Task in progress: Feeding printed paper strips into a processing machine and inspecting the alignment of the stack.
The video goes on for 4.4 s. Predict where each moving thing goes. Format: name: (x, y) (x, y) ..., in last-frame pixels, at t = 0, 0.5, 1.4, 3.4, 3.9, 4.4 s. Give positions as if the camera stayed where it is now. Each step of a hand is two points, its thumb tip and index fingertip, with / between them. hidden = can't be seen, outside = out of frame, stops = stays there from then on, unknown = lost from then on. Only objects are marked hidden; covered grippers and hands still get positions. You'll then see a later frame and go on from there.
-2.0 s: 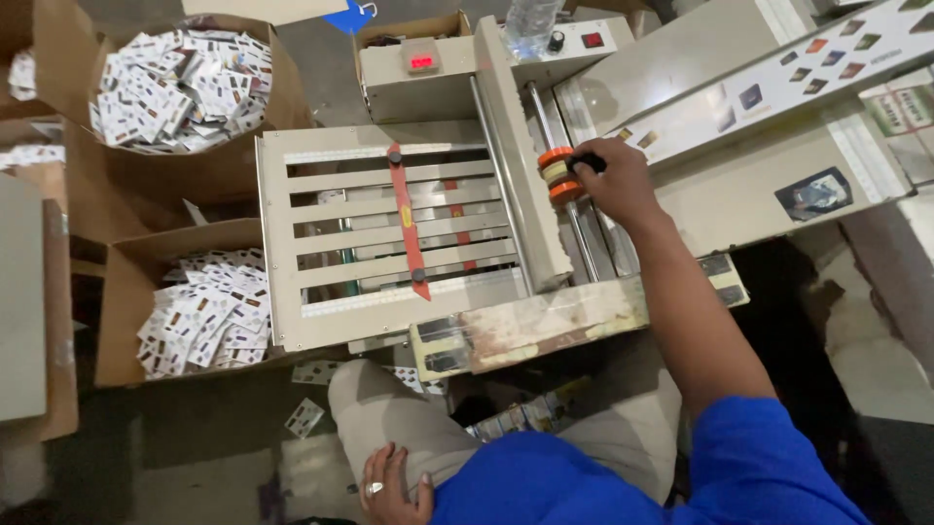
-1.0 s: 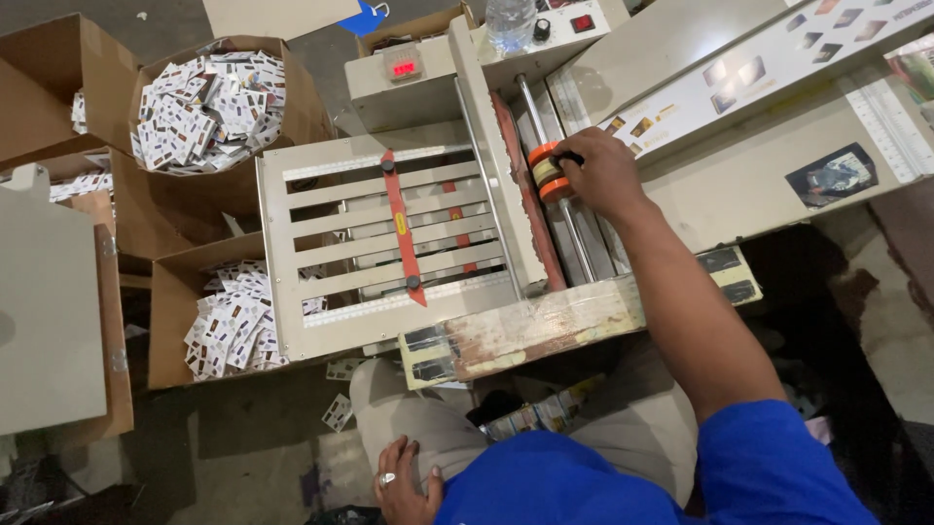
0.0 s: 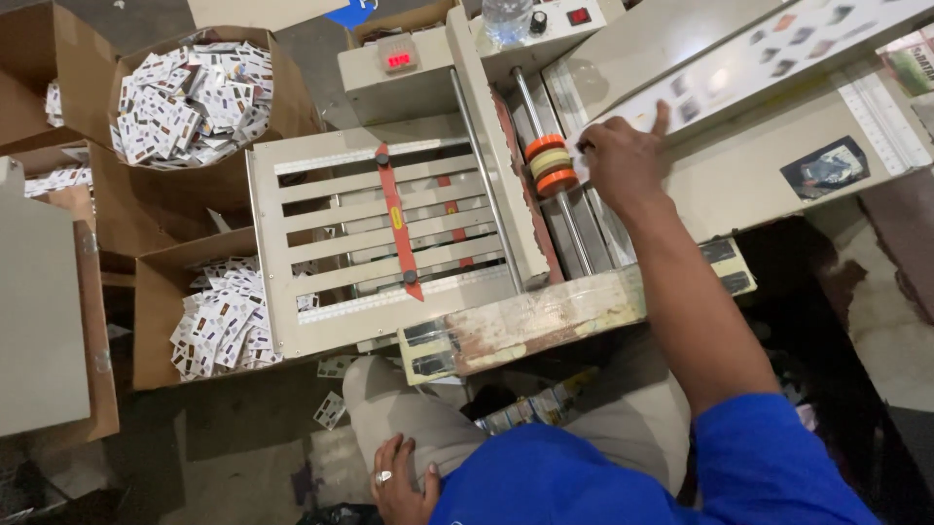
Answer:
small black cloth pad: (584, 144) (567, 155) (567, 138) (570, 155) (560, 159) (558, 148)
right hand: (592, 151)/(581, 143) (571, 161)/(561, 156) (577, 136)/(568, 136) (578, 170)/(571, 162) (565, 168)/(561, 161) (572, 162)/(552, 152)

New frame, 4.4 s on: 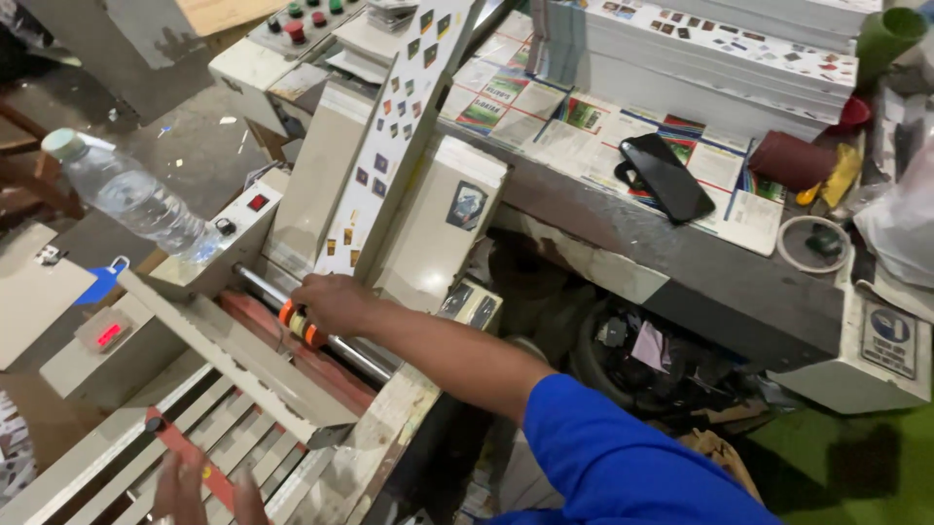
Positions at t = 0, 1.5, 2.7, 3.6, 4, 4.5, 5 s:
small black cloth pad: (299, 308) (275, 282) (301, 290) (285, 291) (279, 283) (239, 316) (265, 317)
left hand: (243, 475)/(198, 456) (214, 347)/(151, 331) (220, 342)/(155, 324) (219, 342)/(154, 324) (215, 341)/(150, 323) (241, 331)/(224, 320) (248, 324)/(238, 332)
right hand: (317, 310)/(299, 312) (283, 285)/(261, 288) (305, 292)/(295, 297) (283, 287)/(274, 281) (285, 280)/(262, 259) (244, 309)/(228, 306) (261, 338)/(242, 315)

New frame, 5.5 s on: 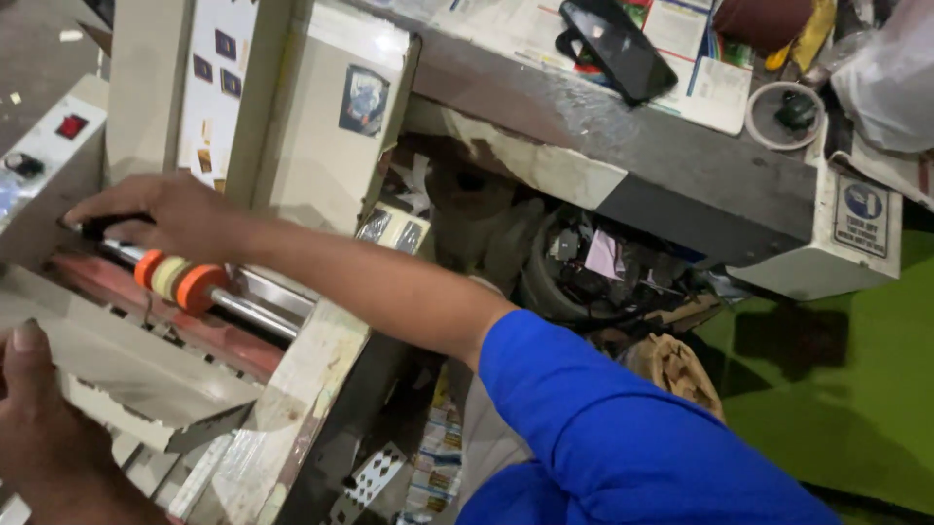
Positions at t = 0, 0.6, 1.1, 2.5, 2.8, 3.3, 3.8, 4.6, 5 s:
small black cloth pad: (109, 226) (131, 276) (123, 282) stops
left hand: (17, 345)/(49, 327) (2, 362)/(7, 360) stops
right hand: (116, 238)/(68, 220) (146, 282)/(114, 280) (136, 284)/(101, 284) (146, 276)/(104, 281) stops

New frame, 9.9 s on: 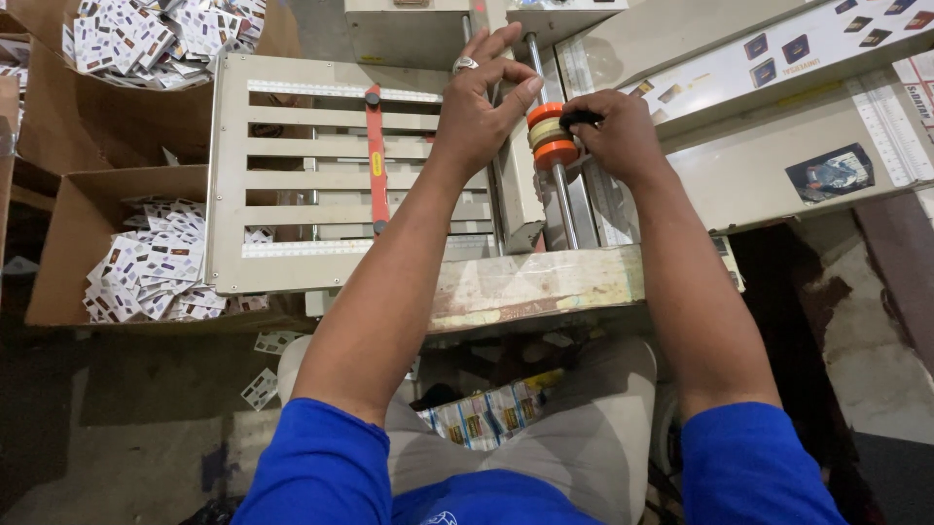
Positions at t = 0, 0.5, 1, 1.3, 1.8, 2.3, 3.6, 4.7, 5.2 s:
small black cloth pad: (578, 120) (582, 120) (601, 106) (602, 101) (596, 105) (592, 103) (579, 124) stops
right hand: (579, 132)/(568, 110) (592, 129)/(574, 118) (609, 110)/(595, 102) (605, 111)/(591, 93) (598, 109)/(584, 100) (594, 108)/(580, 94) (581, 140)/(568, 116) (574, 128)/(570, 109) (575, 129)/(571, 110)

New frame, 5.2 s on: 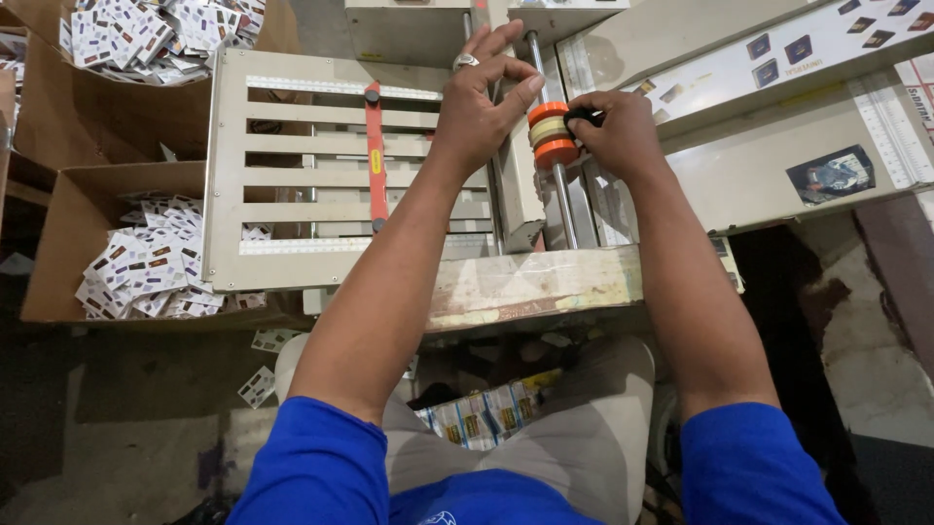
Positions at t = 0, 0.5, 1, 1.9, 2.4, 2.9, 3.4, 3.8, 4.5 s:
small black cloth pad: (582, 118) (582, 118) (583, 119) (583, 123) (583, 123) (583, 123) (585, 122) (585, 124) (568, 83)
right hand: (578, 127)/(574, 108) (577, 127)/(573, 109) (579, 128)/(573, 109) (579, 135)/(573, 117) (579, 134)/(573, 116) (578, 132)/(572, 116) (579, 134)/(573, 116) (581, 136)/(572, 117) (587, 88)/(589, 56)

